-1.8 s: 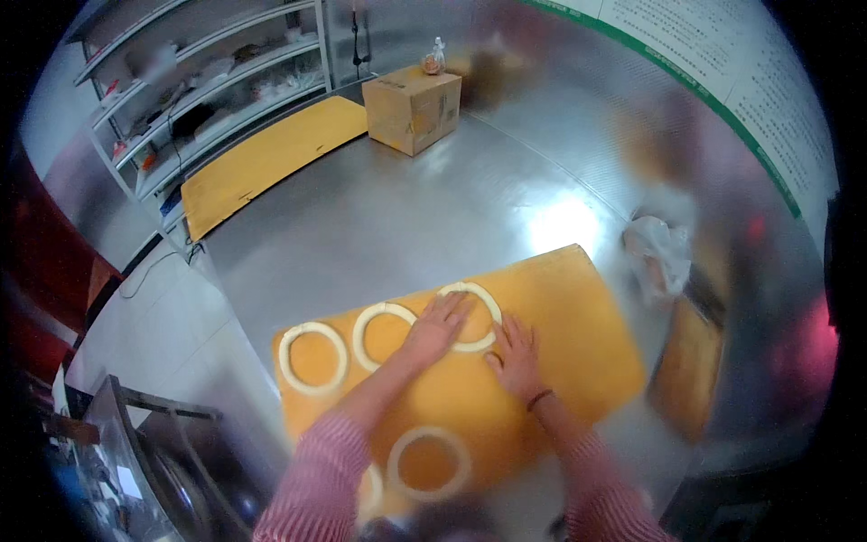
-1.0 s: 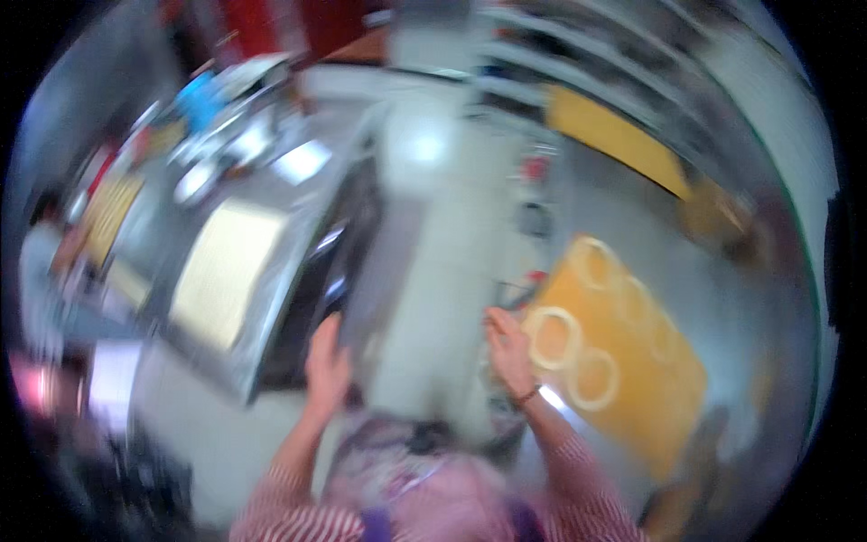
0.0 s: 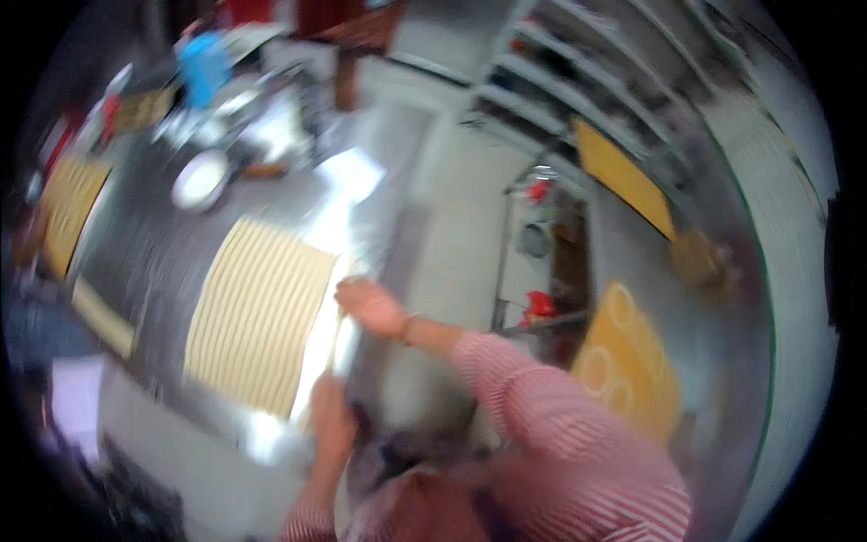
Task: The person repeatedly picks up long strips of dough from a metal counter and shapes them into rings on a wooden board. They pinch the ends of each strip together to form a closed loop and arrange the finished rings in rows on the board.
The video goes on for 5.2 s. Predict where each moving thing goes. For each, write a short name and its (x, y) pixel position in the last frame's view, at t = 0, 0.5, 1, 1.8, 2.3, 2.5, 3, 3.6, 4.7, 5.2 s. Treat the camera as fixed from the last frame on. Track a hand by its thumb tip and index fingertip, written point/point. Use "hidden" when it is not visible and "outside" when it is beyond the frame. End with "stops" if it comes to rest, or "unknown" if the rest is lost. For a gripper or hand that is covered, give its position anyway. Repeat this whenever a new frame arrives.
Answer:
dough strip: (340, 332) (417, 367) (631, 443) (633, 436) (635, 429) (637, 432) (644, 400) (640, 406) (635, 411) (635, 412)
left hand: (351, 404)/(337, 379) (364, 403)/(358, 372) (602, 434)/(616, 428) (611, 418)/(618, 411) (617, 416)/(624, 408) (622, 421)/(625, 413) (627, 406)/(628, 395) (615, 420)/(620, 420) (622, 431)/(623, 426) (622, 431)/(627, 424)
right hand: (350, 306)/(340, 295) (467, 363)/(468, 353) (643, 463)/(645, 455) (613, 427)/(623, 416) (643, 452)/(644, 449) (647, 451)/(647, 448) (634, 423)/(638, 421) (625, 444)/(625, 439) (623, 437)/(630, 424) (632, 432)/(631, 429)

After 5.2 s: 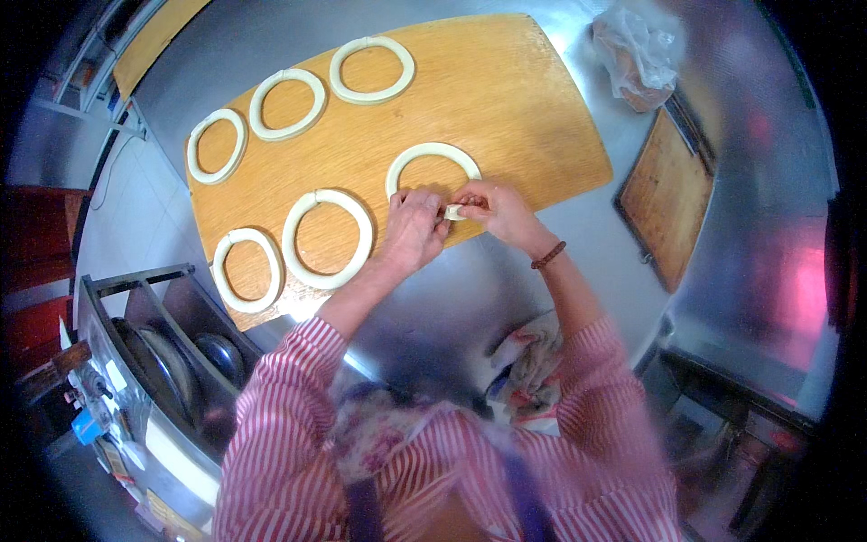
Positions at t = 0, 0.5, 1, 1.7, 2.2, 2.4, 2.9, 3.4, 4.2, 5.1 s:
left hand: (445, 225)/(443, 205) (436, 220)/(431, 212) (439, 215)/(435, 205) (433, 223)/(435, 205) (425, 232)/(431, 212) (431, 233)/(437, 214) (438, 214)/(435, 205) (437, 226)/(439, 211) (443, 250)/(455, 216) (378, 228)/(392, 212)
right hand: (460, 213)/(459, 205) (459, 217)/(462, 210) (456, 210)/(458, 205) (449, 221)/(453, 211) (454, 221)/(454, 209) (463, 234)/(460, 220) (458, 214)/(452, 205) (455, 221)/(451, 210) (484, 227)/(485, 209) (489, 191)/(486, 168)

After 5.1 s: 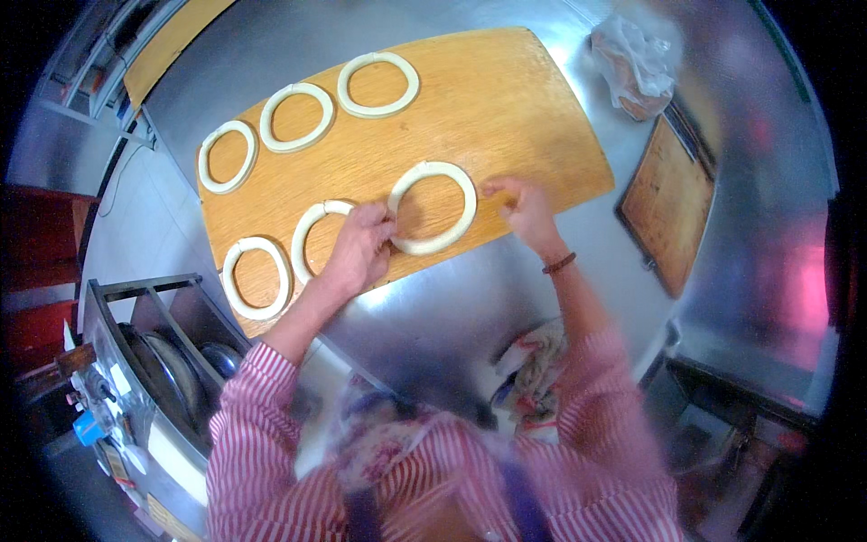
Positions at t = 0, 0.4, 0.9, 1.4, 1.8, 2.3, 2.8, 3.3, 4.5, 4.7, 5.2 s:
wooden board: (401, 165) (401, 165) (392, 165) (373, 168) (363, 187) (355, 190) stops
dough ring: (378, 84) (378, 84) (378, 84) (378, 84) (378, 84) (378, 84) (378, 84) (378, 84) (383, 105) (381, 102) (386, 108)
dough strip: (432, 207) (432, 211) (438, 206) (438, 206) (438, 206) (348, 241) (337, 241) (323, 246) (309, 244) stops
left hand: (383, 239)/(397, 223) (422, 186)/(423, 158) (303, 338)/(314, 335) (231, 293)/(231, 289) (189, 224)/(188, 212) (304, 281)/(313, 251) (302, 216)/(301, 191) (308, 218)/(311, 193) (389, 150)/(396, 127) (376, 106)/(380, 81) (371, 109)/(382, 78)
right hand: (491, 201)/(487, 179) (452, 193)/(460, 164) (566, 202)/(567, 205) (530, 238)/(531, 241) (408, 343)/(410, 344) (325, 295)/(320, 276) (317, 213)/(318, 195) (328, 215)/(328, 195) (421, 108)/(436, 98) (398, 96)/(408, 77) (403, 93)/(409, 79)

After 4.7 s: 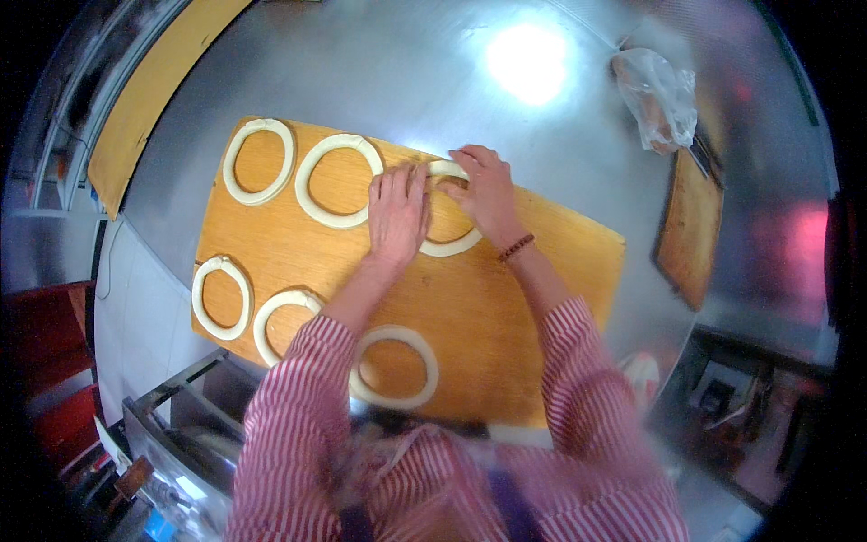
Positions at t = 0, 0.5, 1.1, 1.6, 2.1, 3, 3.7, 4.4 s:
left hand: (426, 201)/(426, 170) (416, 200)/(424, 162) (318, 188)/(306, 173) (353, 226)/(356, 203) (358, 225)/(362, 196) (258, 206)/(255, 192) (250, 167)/(239, 147) (258, 136)/(252, 126)
right hand: (447, 183)/(452, 156) (446, 172)/(448, 153) (379, 161)/(394, 146) (378, 225)/(369, 213) (334, 172)/(323, 156) (282, 195)/(275, 184) (291, 141)/(298, 124) (282, 131)/(283, 112)

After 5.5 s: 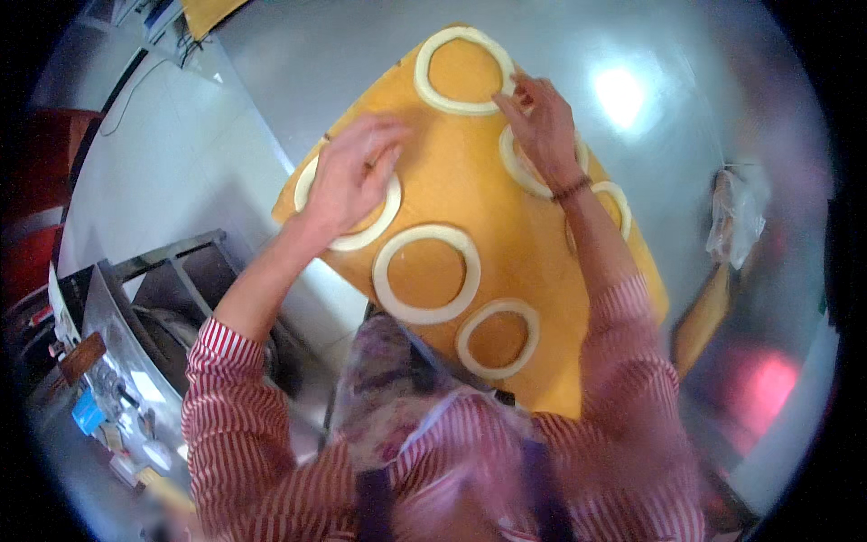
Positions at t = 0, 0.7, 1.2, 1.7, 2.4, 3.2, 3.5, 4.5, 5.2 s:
dough ring: (348, 201) (348, 201) (353, 197) (354, 183) (341, 192) stops
dough strip: hidden hidden hidden hidden (242, 465) (244, 463) (251, 466) (578, 392) (593, 356)
left hand: (397, 164)/(406, 144) (401, 313)/(406, 289) (318, 190)/(305, 176) (304, 286)/(269, 262) (256, 458)/(240, 469) (280, 467)/(267, 473) (290, 474)/(282, 474) (504, 406)/(520, 393) (516, 371)/(526, 360)
right hand: (493, 111)/(506, 94) (461, 279)/(456, 257) (352, 160)/(350, 138) (386, 173)/(399, 124) (244, 433)/(227, 431) (225, 425)/(218, 428) (229, 426)/(227, 426) (613, 377)/(616, 367) (556, 357)/(554, 348)

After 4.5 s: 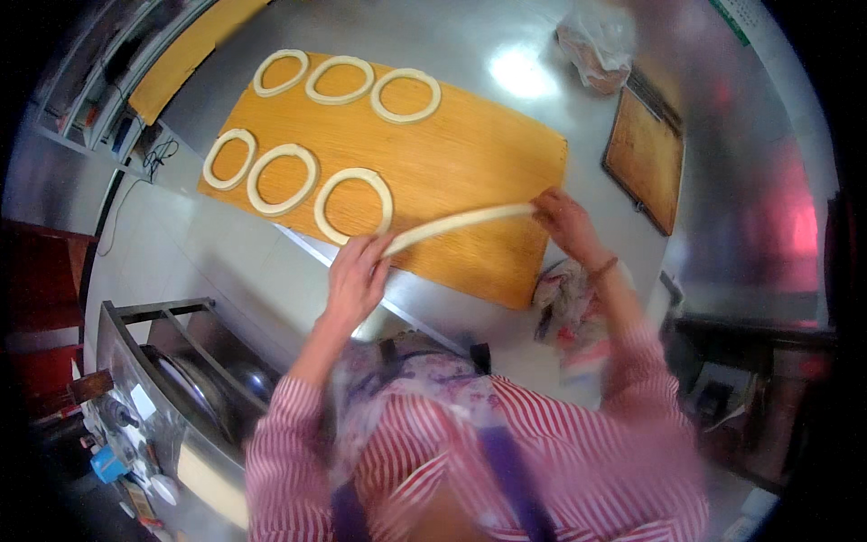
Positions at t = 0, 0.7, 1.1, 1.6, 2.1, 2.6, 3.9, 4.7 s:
dough strip: (458, 220) (488, 204) (492, 195) (497, 100) (494, 94) (488, 104) (485, 108) (485, 110)
left hand: (384, 265)/(387, 240) (418, 255)/(416, 236) (431, 238)/(428, 218) (446, 127)/(435, 116) (446, 128)/(452, 115) (463, 136)/(470, 127) (472, 147)/(476, 133) (474, 137)/(471, 131)
right hand: (536, 219)/(533, 209) (459, 230)/(453, 223) (555, 206)/(555, 196) (541, 146)/(545, 145) (521, 144)/(521, 139) (479, 152)/(485, 144) (492, 144)/(493, 141) (486, 142)/(489, 142)

